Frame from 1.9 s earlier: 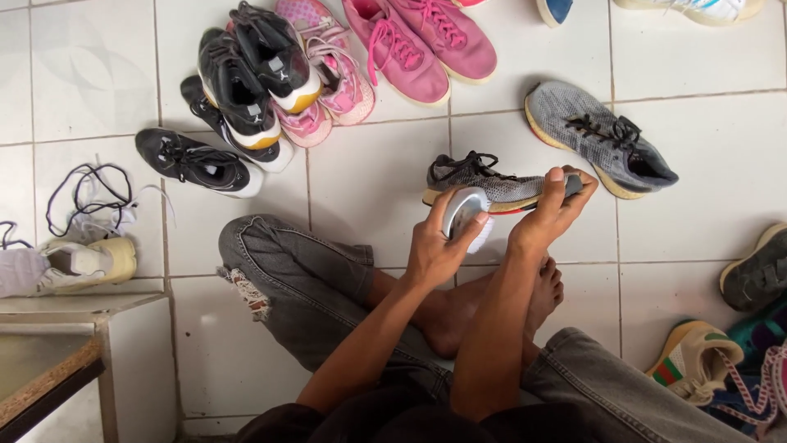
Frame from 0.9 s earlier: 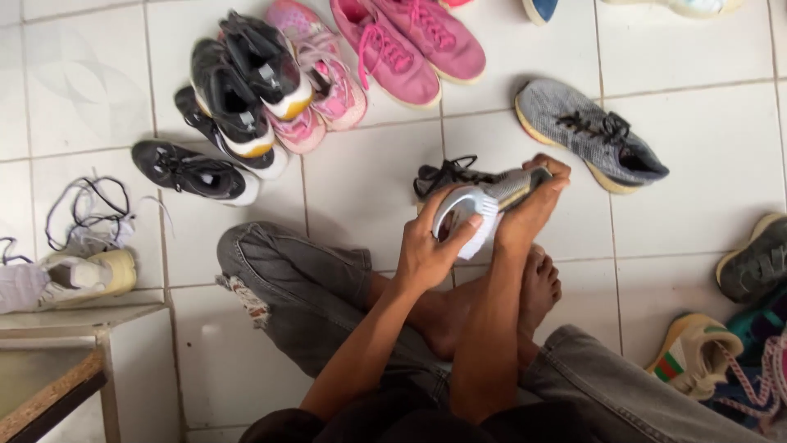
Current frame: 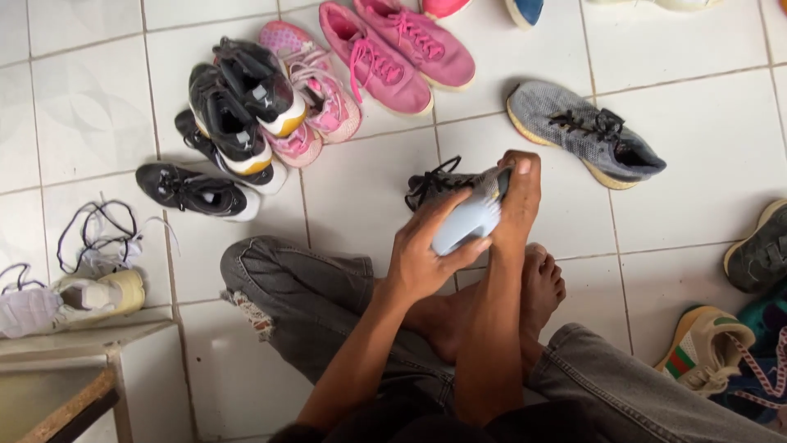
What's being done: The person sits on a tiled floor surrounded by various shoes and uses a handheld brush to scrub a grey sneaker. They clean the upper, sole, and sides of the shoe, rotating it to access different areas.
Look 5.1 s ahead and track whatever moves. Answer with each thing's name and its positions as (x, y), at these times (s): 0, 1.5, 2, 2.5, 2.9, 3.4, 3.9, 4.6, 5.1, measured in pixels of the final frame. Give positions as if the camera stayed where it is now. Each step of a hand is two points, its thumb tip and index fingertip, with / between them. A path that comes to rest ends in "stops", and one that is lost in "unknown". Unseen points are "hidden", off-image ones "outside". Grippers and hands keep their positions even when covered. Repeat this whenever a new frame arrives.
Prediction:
grey knit sneaker with black laces: (461, 190) (448, 196) (463, 199) (461, 198) (460, 206) (470, 209) (478, 209) (489, 206) (493, 202)
pale blue scrub brush with loop handle: (467, 224) (440, 241) (439, 241) (457, 243) (441, 237) (438, 216) (457, 220) (424, 220) (427, 215)
left hand: (486, 241)/(465, 189) (457, 258)/(431, 208) (454, 255)/(430, 210) (479, 261)/(455, 209) (457, 243)/(432, 204) (458, 221)/(439, 185) (473, 228)/(461, 196) (436, 222)/(407, 194) (441, 221)/(414, 193)
right hand: (530, 164)/(502, 168) (479, 169)/(466, 181) (505, 179)/(489, 183) (514, 179)/(497, 184) (511, 193)/(495, 180) (512, 198)/(495, 177) (512, 204)/(492, 175) (553, 187)/(534, 170) (571, 181)/(548, 186)

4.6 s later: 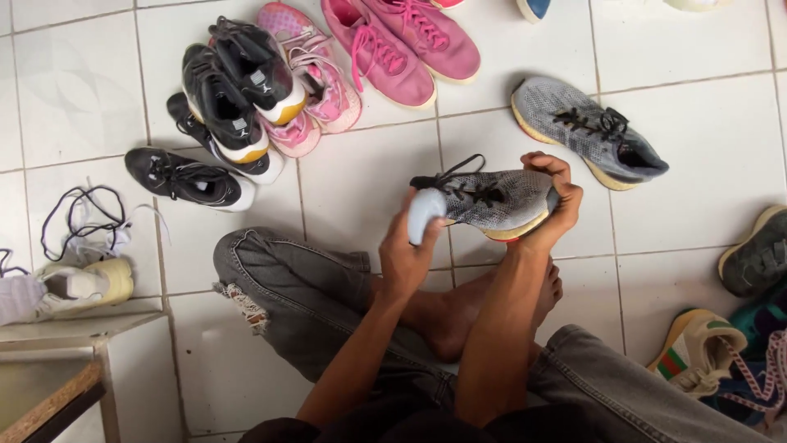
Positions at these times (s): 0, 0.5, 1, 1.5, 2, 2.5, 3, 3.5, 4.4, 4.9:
grey knit sneaker with black laces: (492, 202) (496, 198) (495, 200) (495, 200) (499, 206) (506, 205) (502, 206) (503, 209) (503, 221) (495, 222)
pale blue scrub brush with loop handle: (425, 214) (428, 209) (416, 196) (409, 209) (412, 202) (423, 207) (401, 212) (429, 205) (433, 209) (407, 202)
left hand: (438, 217)/(409, 187) (443, 216)/(416, 187) (427, 203)/(403, 175) (417, 207)/(402, 194) (423, 203)/(399, 186) (434, 213)/(418, 197) (406, 205)/(405, 217) (437, 211)/(416, 185) (451, 221)/(420, 192) (422, 208)/(393, 187)
right hand: (558, 185)/(539, 167) (577, 179)/(553, 183) (577, 181)/(557, 187) (579, 184)/(560, 190) (583, 190)/(561, 195) (593, 195)/(569, 196) (594, 196)/(570, 198) (589, 194)/(565, 197) (575, 218)/(557, 214) (572, 216)/(552, 225)

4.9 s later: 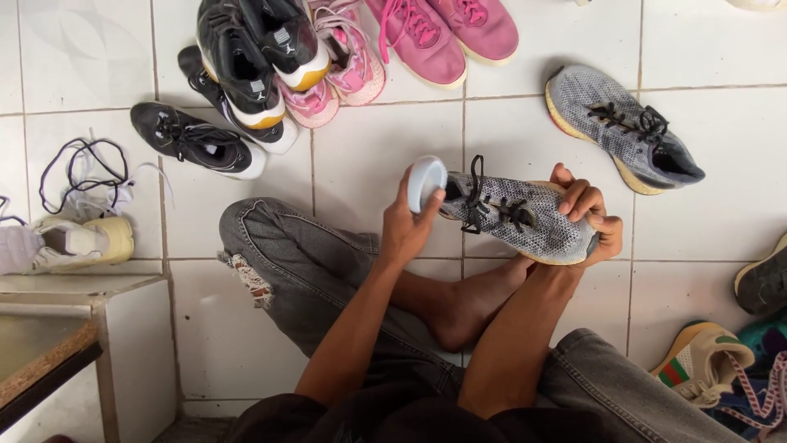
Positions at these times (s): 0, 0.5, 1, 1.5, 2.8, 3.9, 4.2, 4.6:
grey knit sneaker with black laces: (516, 214) (508, 215) (457, 188) (510, 170) (499, 175) (509, 165) (512, 175) (509, 178)
pale blue scrub brush with loop handle: (427, 185) (407, 186) (415, 154) (469, 167) (458, 176) (500, 200) (488, 187) (494, 187)
left hand: (443, 193)/(412, 167) (418, 189)/(400, 177) (423, 167)/(403, 124) (493, 181)/(459, 123) (481, 194)/(450, 133) (524, 227)/(505, 170) (514, 213)/(499, 162) (516, 208)/(496, 169)
right hand: (600, 216)/(576, 223) (574, 193)/(543, 171) (469, 208)/(490, 133) (567, 164)/(560, 144) (507, 182)/(525, 162) (525, 191)/(541, 170) (522, 188)/(528, 169) (528, 181)/(520, 166)

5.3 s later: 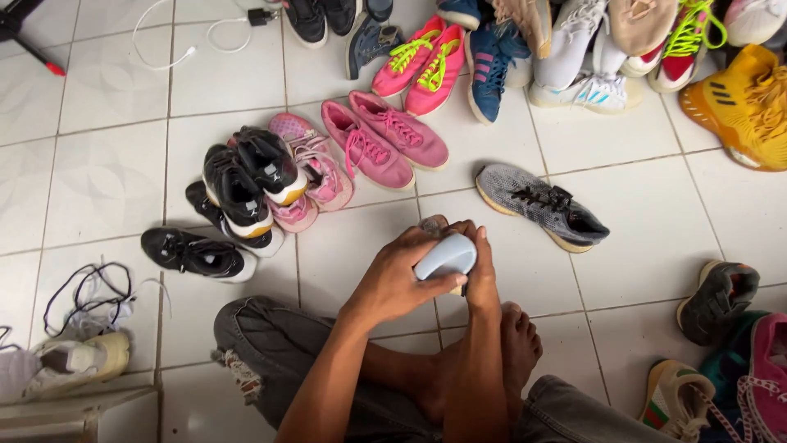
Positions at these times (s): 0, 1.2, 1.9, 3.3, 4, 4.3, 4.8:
grey knit sneaker with black laces: (440, 234) (451, 238) (457, 232) (442, 252) (457, 253) stops
pale blue scrub brush with loop handle: (446, 258) (447, 270) (425, 247) (453, 276) (433, 263) (423, 262) (417, 258)
left hand: (464, 275)/(457, 235) (463, 284)/(441, 241) (431, 249)/(402, 222) (472, 289)/(444, 243) (452, 263)/(425, 230) (438, 256)/(409, 230) (430, 260)/(407, 229)
right hand: (487, 228)/(447, 235) (516, 225)/(477, 233) (489, 218)/(463, 226) (469, 233)/(466, 240) (490, 220)/(484, 242) (496, 216)/(486, 238) (495, 224)/(490, 239)

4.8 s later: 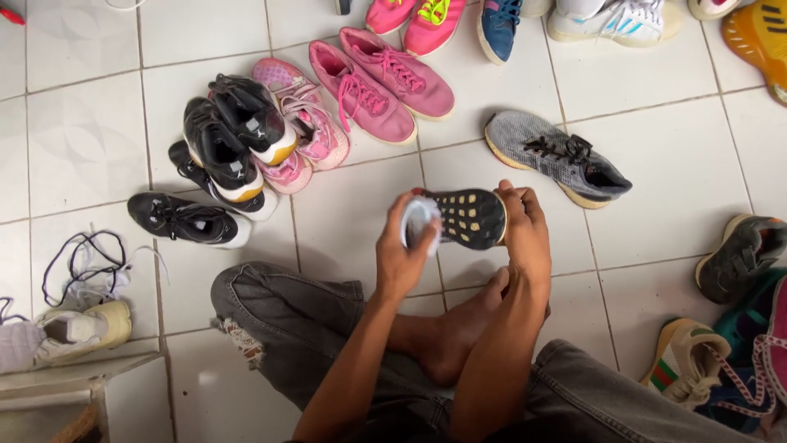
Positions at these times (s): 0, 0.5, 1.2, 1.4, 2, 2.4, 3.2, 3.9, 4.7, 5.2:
pale blue scrub brush with loop handle: (421, 225) (414, 224) (430, 223) (416, 221) (496, 245) (439, 226) (400, 234) (410, 236) (434, 233) (443, 245)
left hand: (435, 227)/(409, 192) (426, 222)/(401, 192) (444, 220)/(416, 189) (430, 215)/(405, 188) (513, 256)/(489, 200) (455, 227)/(426, 190) (413, 231)/(387, 214) (422, 234)/(396, 214) (449, 239)/(417, 205) (462, 252)/(428, 212)
right hand: (509, 185)/(502, 202) (505, 192)/(500, 202) (502, 196)/(497, 203) (503, 196)/(496, 203) (499, 200)/(491, 206) (509, 197)/(503, 204) (513, 193)/(506, 201) (519, 191)/(509, 201) (504, 192)/(498, 206) (495, 192)/(491, 203)

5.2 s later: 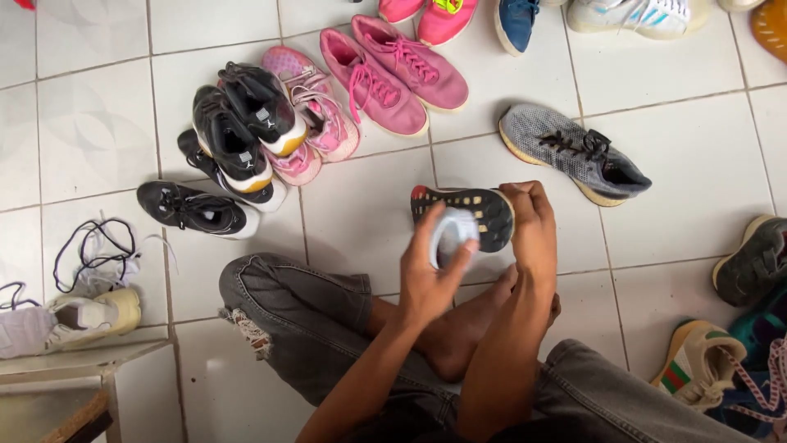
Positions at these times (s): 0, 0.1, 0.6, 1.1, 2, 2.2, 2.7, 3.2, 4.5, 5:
grey knit sneaker with black laces: (467, 214) (457, 212) (473, 221) (437, 173) (466, 181) (477, 216) (491, 229) (493, 228) (490, 226) (490, 239)
pale blue scrub brush with loop handle: (454, 239) (489, 251) (443, 224) (395, 213) (417, 219) (418, 237) (454, 245) (452, 246) (455, 230) (468, 229)
left hand: (473, 246)/(439, 204) (517, 267)/(485, 211) (460, 229)/(430, 192) (370, 201)/(391, 218) (429, 208)/(409, 196) (428, 221)/(411, 215) (466, 244)/(434, 215) (464, 244)/(434, 212) (478, 236)/(445, 191) (489, 242)/(462, 188)
right hand: (509, 185)/(504, 196) (502, 189)/(494, 195) (510, 191)/(503, 195) (468, 256)/(481, 241) (501, 197)/(468, 205) (547, 175)/(506, 182) (528, 191)/(499, 186) (538, 191)/(506, 188) (512, 197)/(483, 198) (494, 201)/(477, 204)

